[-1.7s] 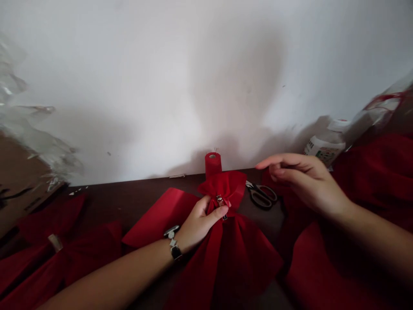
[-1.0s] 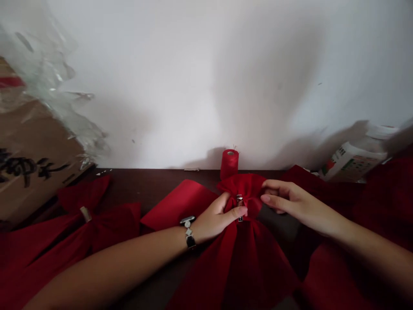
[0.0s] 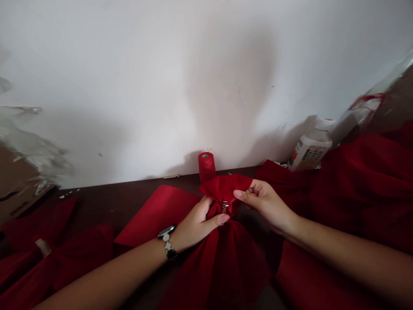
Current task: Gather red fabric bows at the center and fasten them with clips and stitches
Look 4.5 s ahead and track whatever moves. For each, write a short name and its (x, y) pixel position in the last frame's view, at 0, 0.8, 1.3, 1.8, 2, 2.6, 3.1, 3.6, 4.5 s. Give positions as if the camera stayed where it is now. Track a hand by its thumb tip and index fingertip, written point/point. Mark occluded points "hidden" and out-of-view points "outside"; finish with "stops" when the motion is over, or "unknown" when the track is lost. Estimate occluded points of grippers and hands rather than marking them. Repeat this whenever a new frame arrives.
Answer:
red fabric bow with metal clip: (225, 226) (219, 226) (226, 233) (228, 233) (228, 233) (227, 237) (227, 238) (226, 234) (229, 237)
left hand: (229, 213)/(228, 195) (219, 210)/(225, 218) (225, 224)/(230, 208) (227, 223)/(230, 216) (228, 225)/(228, 220) (227, 227)/(227, 219) (227, 228)/(227, 222) (226, 221)/(227, 213) (229, 225)/(226, 226)
right hand: (233, 192)/(241, 198) (235, 204)/(233, 207) (233, 206)/(230, 207) (234, 208)/(232, 210) (234, 207)/(231, 209) (234, 211)/(227, 213) (237, 210)/(228, 216) (233, 206)/(226, 208) (235, 210)/(226, 214)

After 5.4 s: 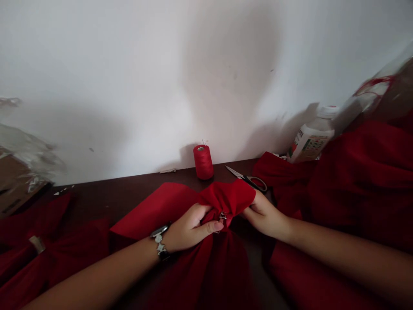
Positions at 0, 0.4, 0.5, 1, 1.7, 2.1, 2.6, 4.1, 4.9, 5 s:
red fabric bow with metal clip: (224, 232) (225, 229) (224, 226) (219, 221) (212, 216) (211, 217) (214, 218) (213, 226) (215, 228) (216, 230)
left hand: (226, 220)/(221, 224) (222, 217)/(221, 210) (221, 215)/(220, 204) (218, 209)/(218, 198) (212, 201)/(211, 186) (211, 201)/(211, 184) (216, 204)/(215, 184) (214, 200)/(215, 193) (215, 202)/(219, 198) (222, 213)/(225, 196)
right hand: (230, 203)/(222, 209) (230, 202)/(227, 211) (229, 202)/(227, 208) (226, 202)/(231, 203) (229, 209)/(219, 195) (227, 207)/(222, 197) (227, 209)/(216, 194) (222, 208)/(223, 209) (224, 206)/(225, 208) (226, 203)/(227, 204)

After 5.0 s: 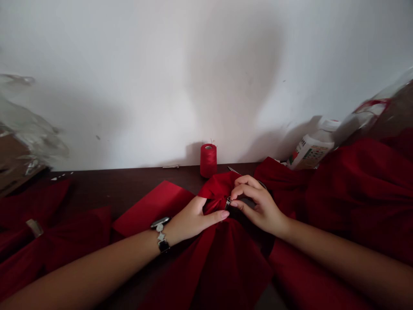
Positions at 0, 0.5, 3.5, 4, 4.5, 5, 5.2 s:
red fabric bow with metal clip: (221, 226) (221, 225) (217, 217) (216, 213) (216, 213) (218, 217) (218, 218)
left hand: (228, 209)/(230, 195) (229, 210)/(230, 190) (223, 199)/(221, 189) (222, 199)/(218, 191) (221, 197)/(218, 186) (224, 203)/(221, 192) (224, 205)/(220, 196)

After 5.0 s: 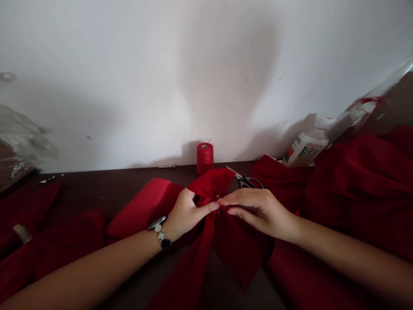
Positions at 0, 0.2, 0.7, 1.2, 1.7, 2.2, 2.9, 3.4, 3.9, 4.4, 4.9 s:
red fabric bow with metal clip: (215, 217) (215, 218) (216, 219) (217, 221) (218, 223) (218, 223) (221, 224) stops
left hand: (220, 202)/(217, 191) (221, 205)/(217, 196) (222, 205)/(217, 200) (221, 208)/(218, 202) (217, 209)/(217, 208) (220, 208)/(220, 202) (225, 211)/(221, 200) stops
right hand: (230, 213)/(219, 205) (228, 217)/(218, 210) (228, 219)/(218, 212) (227, 222)/(217, 216) (225, 224)/(217, 218) (227, 228)/(218, 219) (237, 219)/(230, 214) (239, 217)/(231, 212) (238, 217)/(232, 213) (238, 216)/(233, 213) (235, 216)/(233, 212)

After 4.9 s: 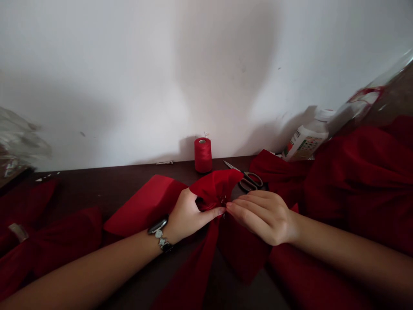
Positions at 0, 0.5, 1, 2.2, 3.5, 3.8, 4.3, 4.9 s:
left hand: (225, 208)/(219, 198) (225, 209)/(220, 199) (221, 206)/(219, 201) (220, 210)/(220, 202) (215, 208)/(219, 206) (218, 208)/(220, 202) (220, 205)/(220, 186) (229, 219)/(227, 200)
right hand: (232, 211)/(230, 207) (231, 211)/(230, 209) (227, 219)/(227, 216) (228, 218)/(225, 214) (224, 216)/(225, 216) (225, 217)/(224, 215) (228, 190)/(230, 199) (230, 203)/(231, 202)

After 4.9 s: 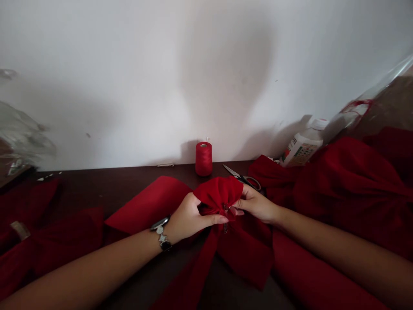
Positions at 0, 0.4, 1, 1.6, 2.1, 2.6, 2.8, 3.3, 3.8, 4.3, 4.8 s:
left hand: (229, 220)/(227, 203) (224, 217)/(225, 209) (224, 219)/(225, 209) (226, 222)/(225, 208) (224, 217)/(223, 213) (224, 215)/(224, 212) (228, 225)/(225, 208) (229, 227)/(230, 211) (222, 213)/(226, 208) (218, 211)/(221, 209) (217, 210)/(223, 206)
right hand: (229, 204)/(230, 204) (230, 206)/(230, 206) (232, 207)/(231, 209) (234, 209)/(232, 210) (233, 211)/(232, 211) (233, 209)/(234, 212) (235, 206)/(236, 212) (229, 209)/(236, 217) (228, 206)/(234, 216) (227, 207)/(228, 216) (228, 211)/(228, 209)

